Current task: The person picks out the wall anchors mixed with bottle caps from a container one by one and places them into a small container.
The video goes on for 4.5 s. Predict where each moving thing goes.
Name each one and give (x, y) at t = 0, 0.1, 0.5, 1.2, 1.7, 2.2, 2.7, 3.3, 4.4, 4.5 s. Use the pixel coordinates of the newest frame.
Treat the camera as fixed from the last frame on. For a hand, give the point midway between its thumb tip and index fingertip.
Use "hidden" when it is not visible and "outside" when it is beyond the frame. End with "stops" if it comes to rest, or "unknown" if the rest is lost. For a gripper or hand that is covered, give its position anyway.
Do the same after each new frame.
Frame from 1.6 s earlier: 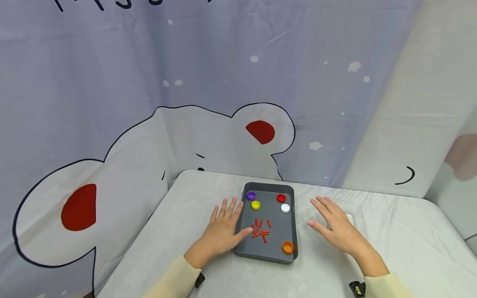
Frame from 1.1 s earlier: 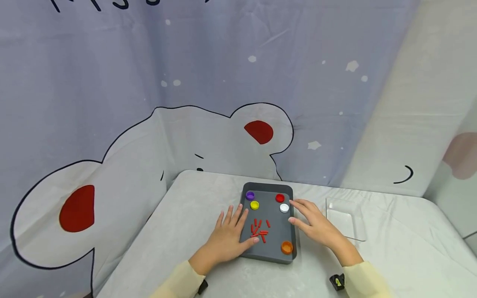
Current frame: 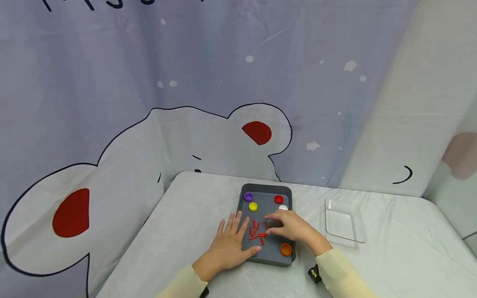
red wall anchor: (266, 225) (266, 225) (266, 225) (267, 224) (269, 224) (281, 214) (314, 207) (334, 211) (343, 226) (343, 226)
right hand: (262, 224) (262, 225) (262, 225) (263, 224) (265, 223) (278, 214) (311, 208) (331, 210) (277, 215) (274, 217)

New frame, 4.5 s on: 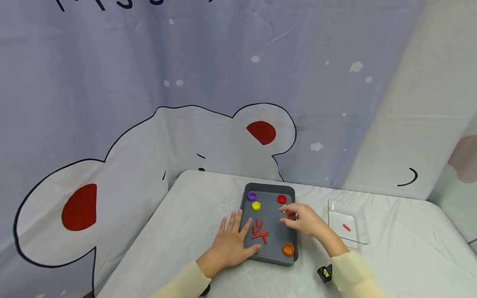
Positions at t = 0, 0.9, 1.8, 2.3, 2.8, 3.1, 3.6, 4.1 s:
right hand: (277, 216) (264, 224) (263, 231) (262, 231) (263, 232) (264, 232) stops

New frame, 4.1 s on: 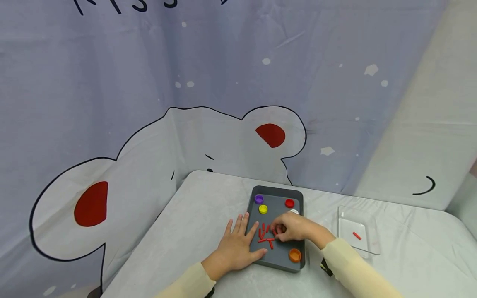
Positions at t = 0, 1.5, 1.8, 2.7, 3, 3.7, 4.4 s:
red wall anchor: (274, 233) (344, 217) (352, 217) (341, 232) stops
right hand: (272, 232) (340, 218) (347, 217) (340, 212) (321, 210) (285, 213) (269, 221)

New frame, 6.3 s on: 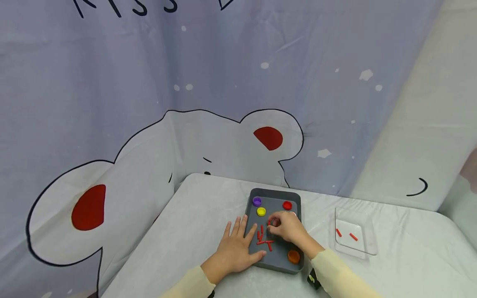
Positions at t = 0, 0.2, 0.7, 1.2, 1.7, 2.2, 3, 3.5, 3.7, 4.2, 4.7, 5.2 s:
red wall anchor: (268, 223) (272, 218) (289, 215) (318, 214) (342, 217) (349, 217) (340, 224) stops
right hand: (266, 224) (270, 219) (287, 215) (313, 215) (337, 217) (344, 217) (328, 212) (300, 212) (293, 213) (279, 216) (270, 218) (263, 223)

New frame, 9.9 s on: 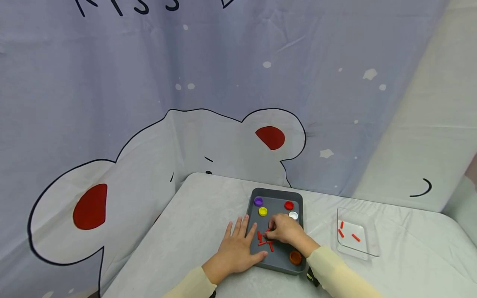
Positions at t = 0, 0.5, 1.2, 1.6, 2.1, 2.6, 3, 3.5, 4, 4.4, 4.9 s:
red wall anchor: (268, 233) (266, 233) (266, 232) (266, 231) (267, 230) (277, 222) (298, 222) (330, 220) (355, 221) (358, 218) (350, 231)
right hand: (266, 232) (267, 231) (263, 232) (262, 232) (264, 231) (275, 224) (294, 223) (325, 221) (349, 221) (352, 219) (350, 215)

